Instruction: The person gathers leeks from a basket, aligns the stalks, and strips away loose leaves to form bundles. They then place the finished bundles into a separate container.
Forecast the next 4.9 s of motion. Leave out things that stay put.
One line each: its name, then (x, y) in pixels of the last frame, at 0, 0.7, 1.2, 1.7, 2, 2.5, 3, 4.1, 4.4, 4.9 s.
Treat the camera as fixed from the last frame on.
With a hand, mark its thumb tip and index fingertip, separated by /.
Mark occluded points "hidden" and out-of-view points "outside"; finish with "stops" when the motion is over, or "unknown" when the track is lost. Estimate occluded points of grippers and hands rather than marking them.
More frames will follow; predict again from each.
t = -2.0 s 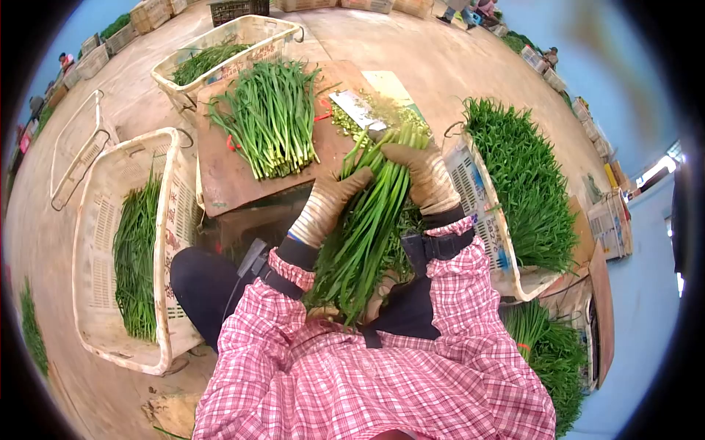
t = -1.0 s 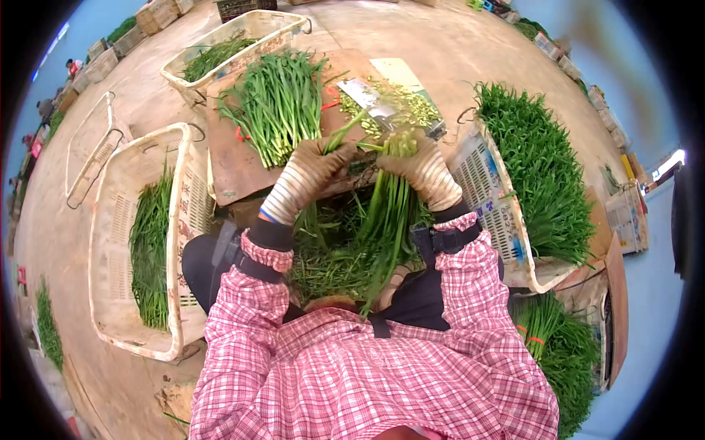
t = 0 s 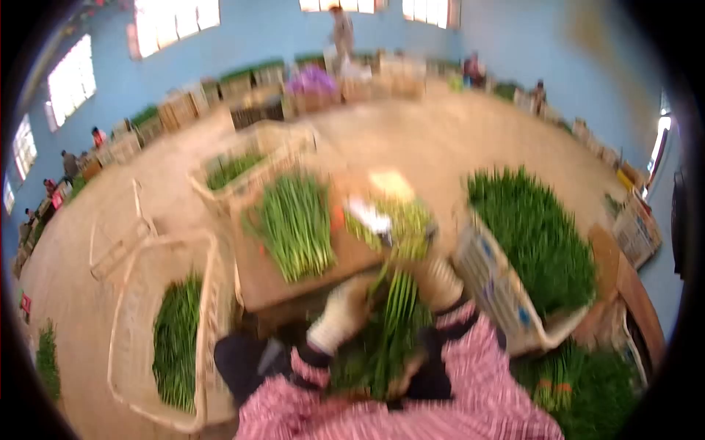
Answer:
bunch of green leeks: (394, 319) (475, 272) (405, 273) (365, 217) (358, 202) (355, 199) (267, 250) (280, 268) (276, 270) (280, 272)
left hand: (375, 293)/(380, 274) (423, 321)/(455, 334) (414, 292)/(429, 289) (395, 257)/(381, 246) (382, 245)/(363, 220) (332, 219)/(347, 209) (270, 231)/(275, 228) (301, 259)/(301, 246) (305, 265)/(293, 247) (303, 267)/(305, 253)
right hand: (396, 256)/(392, 243) (493, 262)/(491, 243) (398, 375)/(391, 368) (374, 309)/(382, 279) (387, 278)/(391, 242) (348, 236)/(340, 212) (394, 259)/(393, 254) (354, 270)/(353, 262) (347, 272)/(349, 258) (358, 270)/(361, 266)

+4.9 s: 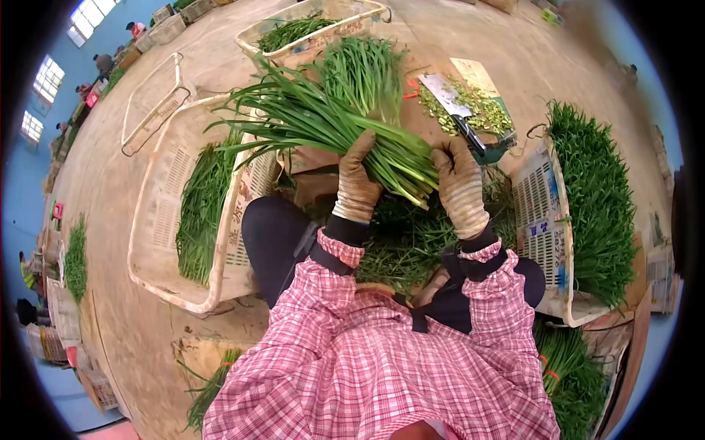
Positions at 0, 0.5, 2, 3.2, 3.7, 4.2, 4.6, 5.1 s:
bunch of green leeks: (336, 132) (332, 126) (464, 145) (370, 78) hidden hidden hidden hidden
left hand: (367, 129)/(372, 114) (375, 131)/(371, 121) (482, 177)/(482, 171) (372, 71)/(375, 57) (385, 95)/(389, 88) (386, 95)/(394, 84) (369, 77)/(369, 57) (318, 110)/(314, 107)
right hand: (432, 151)/(437, 148) (398, 190)/(424, 135) (467, 226)/(462, 222) (361, 103)/(359, 108) (408, 114)/(409, 101) (401, 107)/(408, 105) (399, 106)/(405, 106) (427, 93)/(428, 91)

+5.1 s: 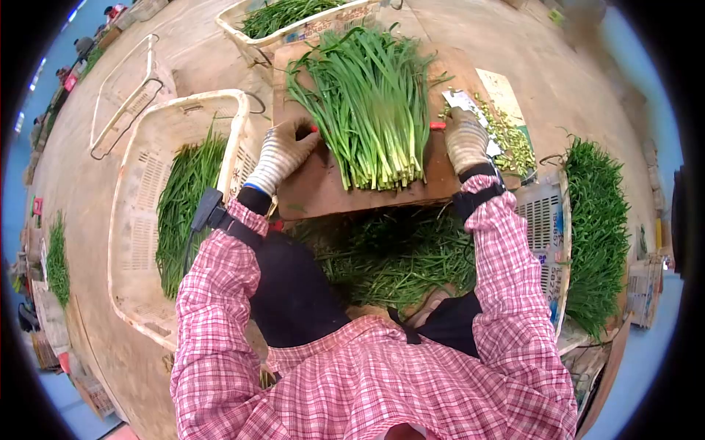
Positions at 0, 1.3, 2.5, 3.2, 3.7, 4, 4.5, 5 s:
bunch of green leeks: hidden hidden (196, 176) (84, 226) (502, 242) (481, 271) (434, 308) (382, 320)
left hand: (320, 132)/(314, 125) (190, 121)/(190, 119) (203, 149)/(195, 142) (26, 170)/(50, 118) (488, 282)/(492, 190) (486, 299)/(488, 248) (437, 332)/(432, 306) (370, 332)/(397, 299)
right hand: (452, 118)/(453, 114) (517, 151)/(519, 138) (553, 143)/(549, 130) (202, 229)/(193, 61) (520, 237)/(512, 198) (555, 262)/(536, 243) (512, 260)/(522, 248) (490, 263)/(490, 256)

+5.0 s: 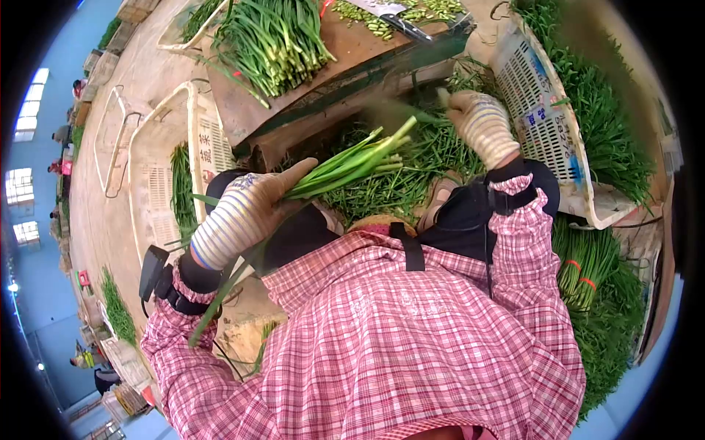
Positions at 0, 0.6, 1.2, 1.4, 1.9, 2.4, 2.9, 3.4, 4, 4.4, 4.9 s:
bunch of green leeks: (303, 185) (306, 199) (304, 189) (303, 189) (282, 186) (308, 167) (321, 171) (323, 165) (372, 163) (404, 144) (482, 93)
left hand: (295, 201)/(311, 159) (270, 206)/(304, 175) (269, 199)/(309, 163) (260, 202)/(297, 165) (283, 211)/(290, 185) (310, 182)/(320, 170) (335, 189)/(329, 182) (333, 176)/(338, 171) (376, 200)/(380, 166) (368, 191)/(389, 158) (348, 171)/(350, 151)
right hand: (444, 108)/(444, 104) (420, 110)/(425, 101) (377, 145)/(375, 129) (412, 117)/(412, 98) (423, 100)/(421, 92) (414, 108)/(391, 109) (391, 105)/(384, 88) (452, 72)/(458, 66) (444, 84)/(401, 71) (499, 51)/(483, 55) (590, 53)/(580, 52)

